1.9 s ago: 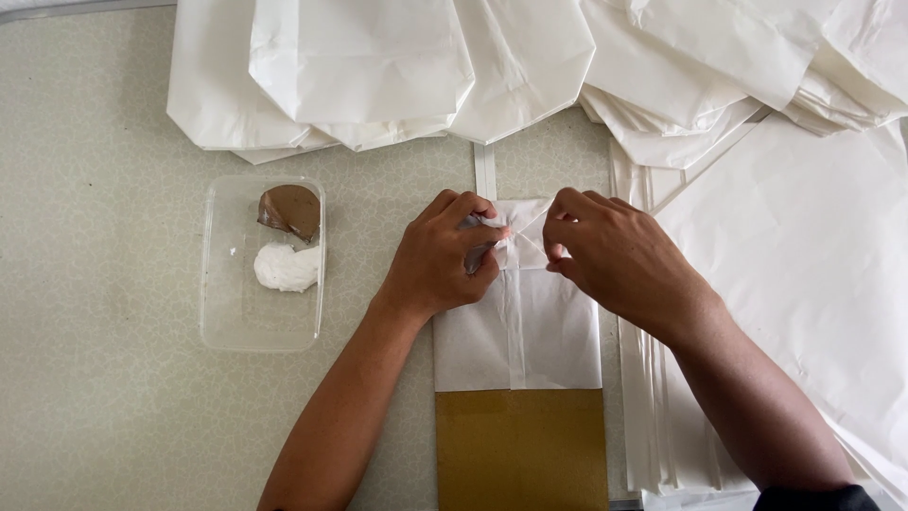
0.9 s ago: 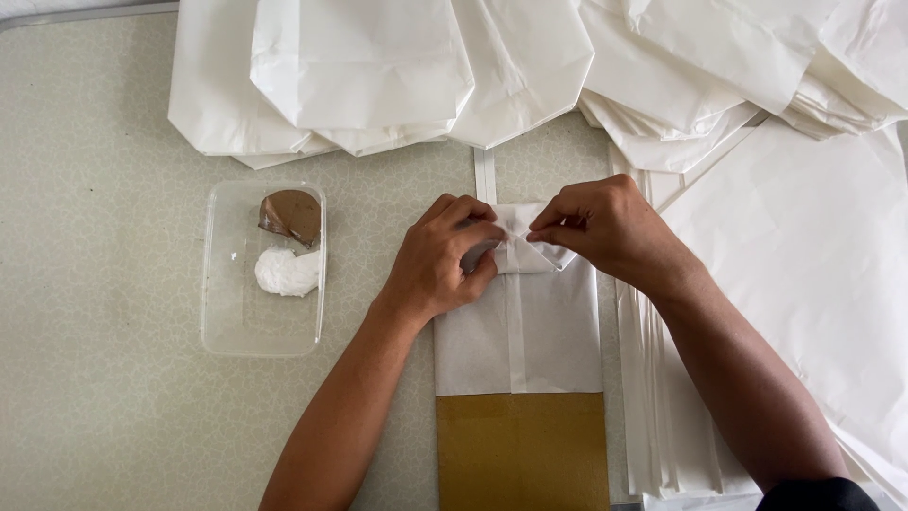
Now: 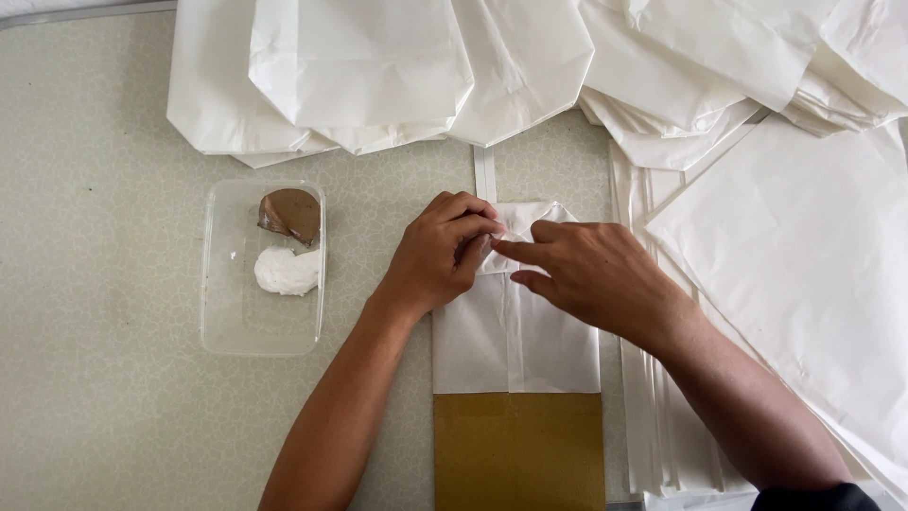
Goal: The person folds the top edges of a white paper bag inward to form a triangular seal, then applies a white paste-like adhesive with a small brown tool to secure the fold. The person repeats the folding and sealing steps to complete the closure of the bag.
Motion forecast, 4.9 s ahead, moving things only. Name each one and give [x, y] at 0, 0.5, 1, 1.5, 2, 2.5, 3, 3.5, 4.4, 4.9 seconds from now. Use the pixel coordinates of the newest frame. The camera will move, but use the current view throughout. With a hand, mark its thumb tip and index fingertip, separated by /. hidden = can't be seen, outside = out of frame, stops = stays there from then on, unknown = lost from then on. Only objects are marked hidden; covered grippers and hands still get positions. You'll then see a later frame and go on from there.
left hand: [485, 236]/[501, 236] [479, 239]/[500, 247] [475, 237]/[500, 247] [486, 241]/[493, 258] [479, 237]/[507, 240] [508, 259]/[504, 249] [506, 261]/[500, 248] [498, 261]/[502, 250] [482, 237]/[496, 240] [488, 250]/[497, 237]
right hand: [514, 276]/[508, 256] [513, 304]/[496, 281] [544, 280]/[531, 252] [547, 271]/[524, 238] [551, 277]/[532, 249] [552, 283]/[551, 269] [542, 228]/[533, 211] [536, 235]/[544, 233] [511, 240]/[556, 245] [507, 251]/[543, 255]

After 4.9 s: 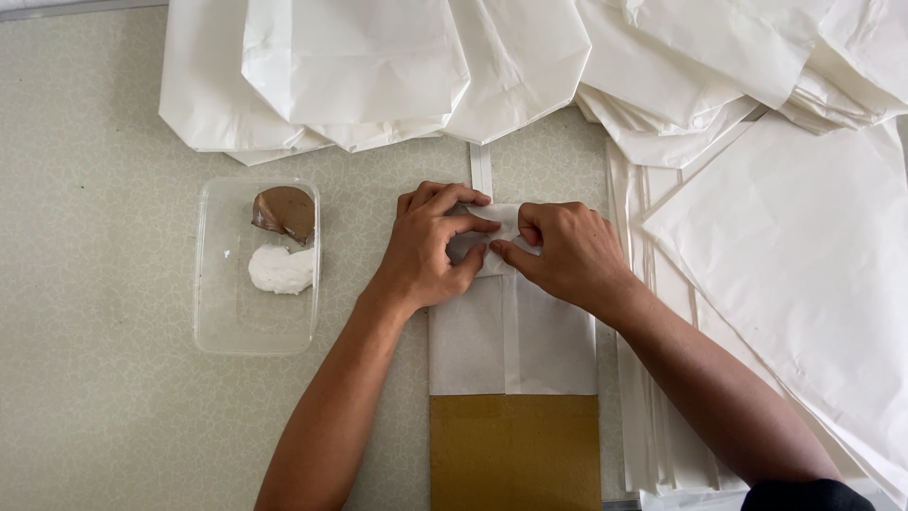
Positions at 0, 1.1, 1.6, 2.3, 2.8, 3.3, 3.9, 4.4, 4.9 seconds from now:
left hand: [484, 248]/[494, 235] [518, 273]/[506, 216] [552, 278]/[512, 214] [553, 279]/[508, 214] [489, 269]/[505, 217] [490, 255]/[510, 200] [489, 257]/[499, 225] [490, 258]/[497, 219] [491, 258]/[495, 215]
right hand: [504, 249]/[540, 253] [513, 238]/[551, 240] [515, 237]/[549, 240] [513, 237]/[548, 239] [514, 237]/[547, 240] [513, 236]/[547, 242] [517, 233]/[556, 237] [515, 231]/[553, 238] [509, 257]/[528, 254]

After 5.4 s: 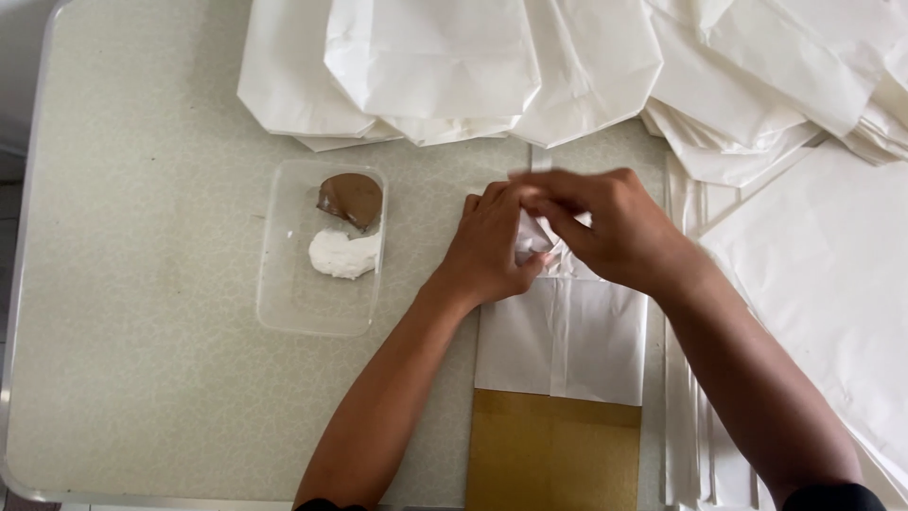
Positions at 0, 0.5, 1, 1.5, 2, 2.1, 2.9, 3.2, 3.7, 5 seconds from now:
small brown glue spreader: [349, 199] [349, 199] [311, 215] [394, 151] [587, 244] [587, 248] [582, 242] [530, 181] [354, 207] [354, 207]
left hand: [544, 258]/[543, 216] [567, 250]/[556, 216] [569, 238]/[560, 215] [538, 253]/[539, 221] [542, 241]/[540, 234] [541, 241]/[540, 235] [544, 240]/[542, 235] [543, 243]/[540, 237] [522, 241]/[517, 240] [523, 271]/[538, 252]
right hand: [542, 205]/[512, 182] [368, 210]/[358, 168] [325, 217]/[321, 206] [432, 177]/[424, 155] [605, 231]/[615, 237] [606, 232]/[617, 242] [599, 226]/[612, 242] [564, 175]/[562, 175] [378, 203]/[385, 199] [597, 264]/[587, 256]

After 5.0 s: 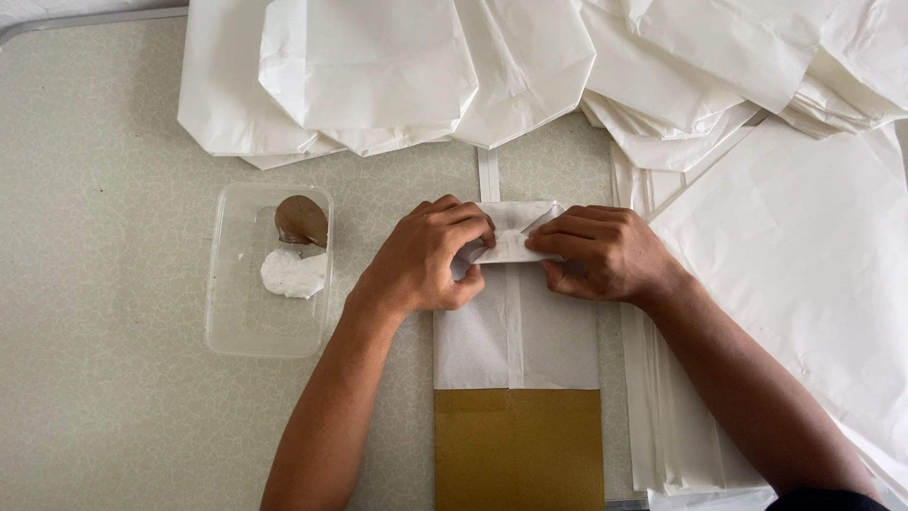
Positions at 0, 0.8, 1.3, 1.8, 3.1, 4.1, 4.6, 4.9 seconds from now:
white paper bag: [515, 301] [515, 298] [515, 297] [515, 304] [509, 295] [506, 309] [492, 290] [433, 209]
brown cardboard template: [518, 410] [518, 410] [518, 410] [518, 410] [518, 416] [525, 428] [525, 405] [530, 313]
left hand: [474, 270]/[488, 251] [473, 215]/[488, 190] [489, 229]/[490, 207] [495, 229]/[482, 198] [463, 203]/[464, 231] [489, 212]/[489, 221] [453, 205]/[462, 210] [335, 140]/[339, 135]
right hand: [543, 259]/[534, 251] [541, 210]/[537, 205] [520, 227]/[523, 201] [514, 249]/[528, 210] [532, 190]/[529, 221] [506, 208]/[517, 228] [514, 211]/[515, 205] [533, 271]/[531, 212]

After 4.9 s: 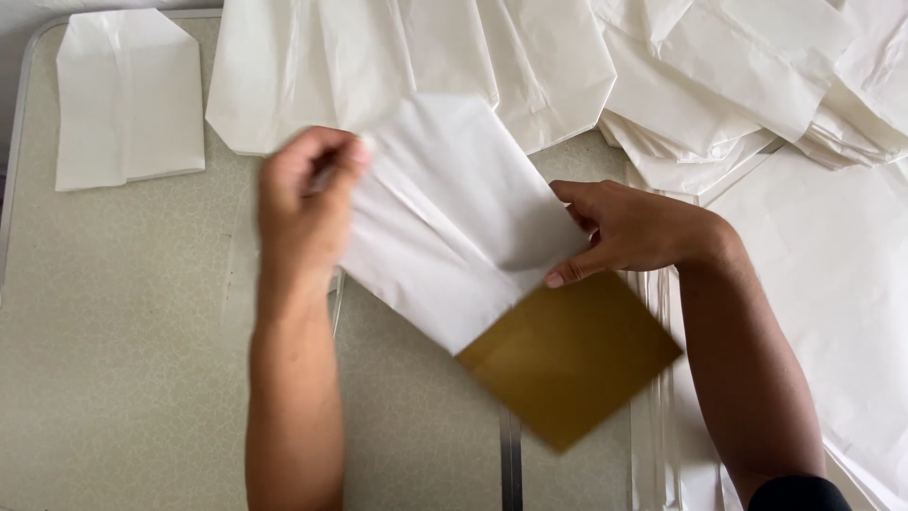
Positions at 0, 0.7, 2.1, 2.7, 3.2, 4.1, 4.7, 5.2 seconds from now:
white paper bag: [451, 220] [455, 182] [560, 252] [567, 288] [566, 295] [508, 335] [254, 173] [529, 146]
brown cardboard template: [539, 326] [604, 193] [603, 112] [708, 90] [704, 96] [778, 93] [572, 194] [517, 289]
left hand: [361, 148]/[365, 144] [363, 177]/[346, 214] [545, 366]/[538, 374] [547, 388]/[529, 354] [510, 336]/[497, 342] [472, 381]/[458, 378] [277, 254]/[248, 215] [480, 203]/[470, 186]
right hand: [546, 286]/[546, 227] [633, 108]/[680, 72] [686, 77]/[656, 81] [826, 24]/[794, 34] [795, 40]/[724, 34] [843, 42]/[811, 14] [645, 157]/[633, 126] [637, 150]/[621, 132]

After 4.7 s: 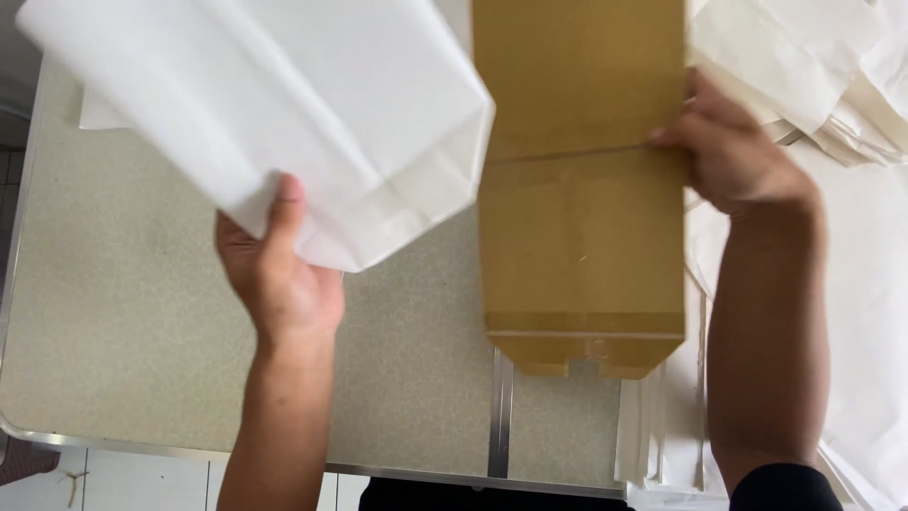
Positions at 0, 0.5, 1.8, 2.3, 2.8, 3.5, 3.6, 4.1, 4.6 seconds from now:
white paper bag: [277, 106] [545, 109] [568, 71] [571, 106] [549, 148] [581, 120] [578, 126] [586, 165] [565, 236]
brown cardboard template: [582, 146] [520, 235] stops
left hand: [293, 187]/[267, 150] [492, 162]/[483, 147] [508, 179]/[491, 143] [495, 166]/[492, 145] [478, 136]/[475, 116] [505, 185]/[466, 125] [501, 187]/[486, 136] [482, 185]/[480, 152] [530, 178]/[535, 181]
right hand: [659, 132]/[649, 100] [650, 121]/[637, 104] [623, 138]/[645, 61] [636, 110]/[635, 59] [634, 107]/[649, 61] [665, 85]/[701, 44] [653, 89]/[724, 30] [655, 109]/[666, 85] [551, 156]/[549, 133]

